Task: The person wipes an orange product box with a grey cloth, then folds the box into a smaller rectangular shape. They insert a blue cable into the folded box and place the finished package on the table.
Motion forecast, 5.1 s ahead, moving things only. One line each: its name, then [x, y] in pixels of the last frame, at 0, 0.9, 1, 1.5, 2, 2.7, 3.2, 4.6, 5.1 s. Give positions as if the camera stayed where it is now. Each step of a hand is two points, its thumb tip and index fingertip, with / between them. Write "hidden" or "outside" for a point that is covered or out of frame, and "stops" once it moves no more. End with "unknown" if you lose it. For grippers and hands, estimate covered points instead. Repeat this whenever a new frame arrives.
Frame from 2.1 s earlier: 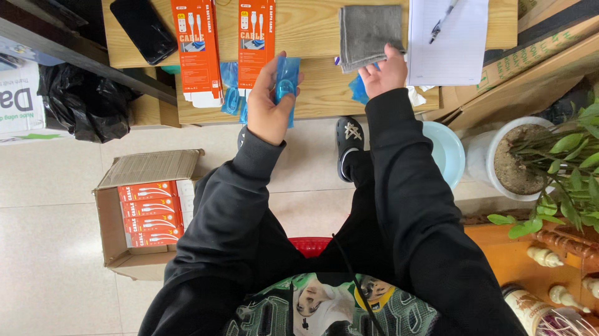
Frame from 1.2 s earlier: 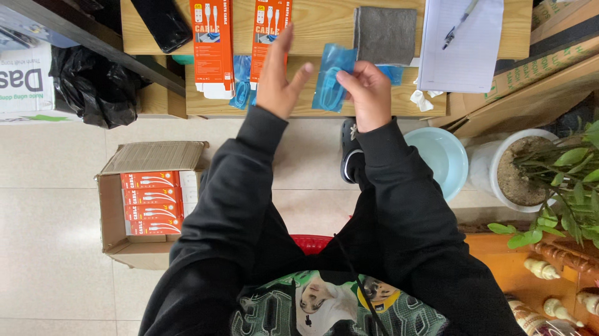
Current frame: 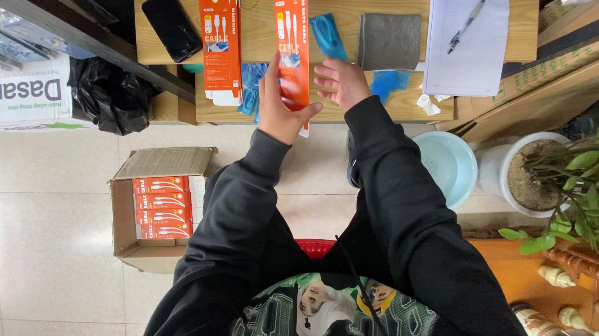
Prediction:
orange cable product box: [293, 56] [307, 80] [311, 81] [315, 83] [231, 78] [248, 96] [246, 94] [288, 79] [287, 83]
left hand: [320, 105]/[277, 56] [303, 98]/[322, 71] [312, 103]/[321, 70] [316, 113]/[318, 69] [206, 90]/[225, 49] [247, 130]/[250, 63] [238, 122]/[250, 61] [322, 122]/[313, 67] [315, 131]/[308, 60]
right hand: [328, 56]/[323, 63] [316, 117]/[319, 88] [307, 132]/[315, 87] [305, 137]/[316, 85] [362, 95]/[334, 103] [379, 93]/[346, 80] [390, 93]/[365, 67] [322, 116]/[324, 92] [327, 118]/[328, 100]

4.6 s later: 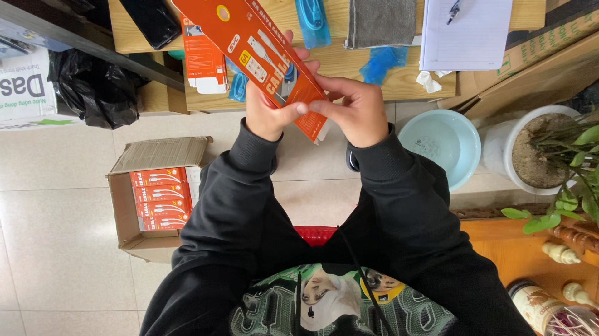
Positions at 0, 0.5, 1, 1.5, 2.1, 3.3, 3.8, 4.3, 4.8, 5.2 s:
orange cable product box: [266, 63] [266, 68] [260, 61] [264, 69] [270, 78] [278, 81] [323, 94] [324, 93] [326, 92] [313, 79]
left hand: [306, 109]/[295, 49] [299, 119]/[289, 41] [282, 88]/[285, 35] [285, 93]/[292, 44] [273, 84]/[295, 56] [247, 79]/[285, 47] [319, 97]/[326, 94] [323, 86]/[329, 84] [325, 82]/[331, 85] [305, 66]/[314, 65]
right hand: [308, 102]/[309, 76] [314, 104]/[314, 84] [315, 99]/[316, 84] [309, 103]/[315, 92] [299, 114]/[309, 101] [302, 106]/[307, 105] [330, 86]/[331, 70] [341, 72]/[336, 61] [342, 65]/[332, 73] [321, 81]/[319, 87]

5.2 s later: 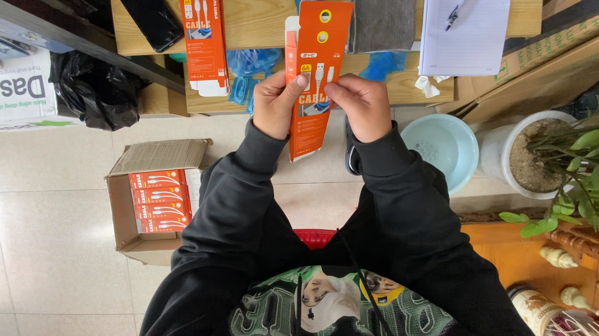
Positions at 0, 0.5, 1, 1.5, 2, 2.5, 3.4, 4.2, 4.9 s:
orange cable product box: [314, 84] [322, 73] [302, 56] [317, 51] [323, 46] [317, 29] [319, 20] [296, 42] [302, 73]
left hand: [307, 71]/[316, 70] [311, 75]/[320, 73] [282, 66]/[298, 58] [312, 78]/[313, 71] [325, 93]/[322, 80] [307, 75]/[312, 65] [307, 85]/[301, 84] [279, 70]/[292, 71] [280, 64]/[303, 71]
right hand: [322, 85]/[321, 91] [331, 72]/[329, 79] [322, 89]/[315, 83] [328, 81]/[327, 80] [333, 76]/[332, 77] [325, 79]/[325, 83] [333, 75]/[335, 79] [319, 105]/[322, 113] [312, 95]/[323, 115]

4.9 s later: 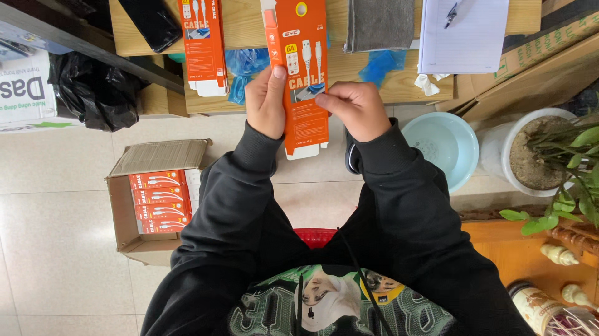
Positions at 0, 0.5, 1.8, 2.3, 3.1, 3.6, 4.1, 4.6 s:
orange cable product box: [301, 71] [329, 88] [323, 122] [319, 112] [303, 86] [300, 70] [306, 50] [284, 40]
left hand: [278, 63]/[302, 69] [313, 76]/[330, 96] [306, 76]/[313, 105] [292, 72]/[309, 81] [277, 66]/[295, 84] [278, 66]/[295, 80] [282, 65]/[303, 80] [264, 59]/[274, 64]
right hand: [311, 93]/[322, 113] [334, 72]/[327, 90] [335, 68]/[336, 96] [331, 76]/[323, 93] [313, 91]/[313, 103] [314, 95]/[318, 110] [319, 88]/[325, 110] [306, 102]/[327, 121]

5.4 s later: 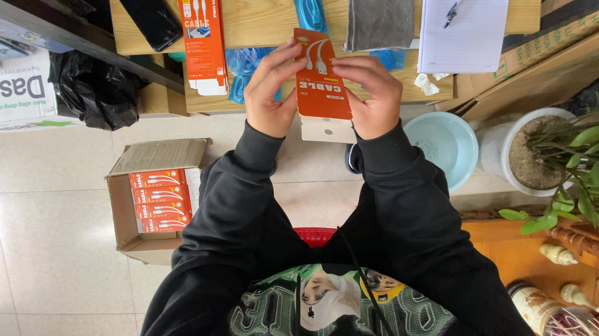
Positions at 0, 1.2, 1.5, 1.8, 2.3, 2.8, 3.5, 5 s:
orange cable product box: [321, 82] [321, 87] [321, 88] [326, 80] [326, 77] [327, 78] [280, 51] [322, 125]
left hand: [309, 80]/[304, 61] [310, 83]/[304, 78] [309, 84]/[302, 77] [306, 85]/[309, 76] [304, 83]/[307, 67] [307, 86]/[310, 72] [264, 60]/[259, 48] [318, 94]/[311, 70]
right hand: [328, 84]/[334, 68] [324, 87]/[332, 69] [322, 90]/[329, 75] [326, 88]/[340, 68] [325, 86]/[337, 66] [331, 80]/[339, 67] [333, 86]/[334, 68] [347, 81]/[346, 60]

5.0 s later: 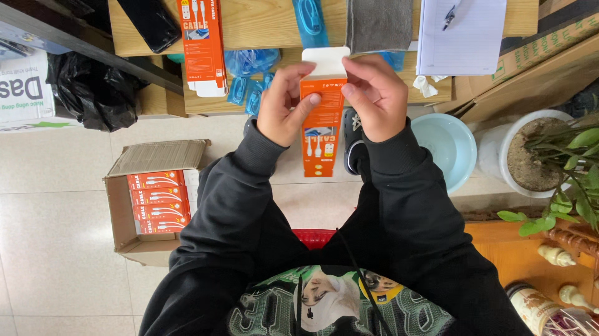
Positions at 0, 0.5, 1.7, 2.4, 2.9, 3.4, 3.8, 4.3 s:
orange cable product box: [321, 126] [313, 137] [315, 141] [319, 143] [313, 141] [318, 138] [316, 123] [318, 122]
left hand: [318, 96]/[311, 72] [319, 97]/[308, 93] [333, 102]/[323, 100] [334, 100]/[326, 93] [326, 96]/[306, 79] [323, 90]/[322, 77] [318, 86]/[317, 79] [317, 83]/[318, 80]
right hand: [347, 83]/[345, 61] [335, 94]/[328, 86] [335, 87]/[339, 74] [336, 86]/[339, 83] [336, 83]/[331, 82] [328, 91]/[332, 75] [325, 88]/[327, 81] [324, 89]/[327, 81]

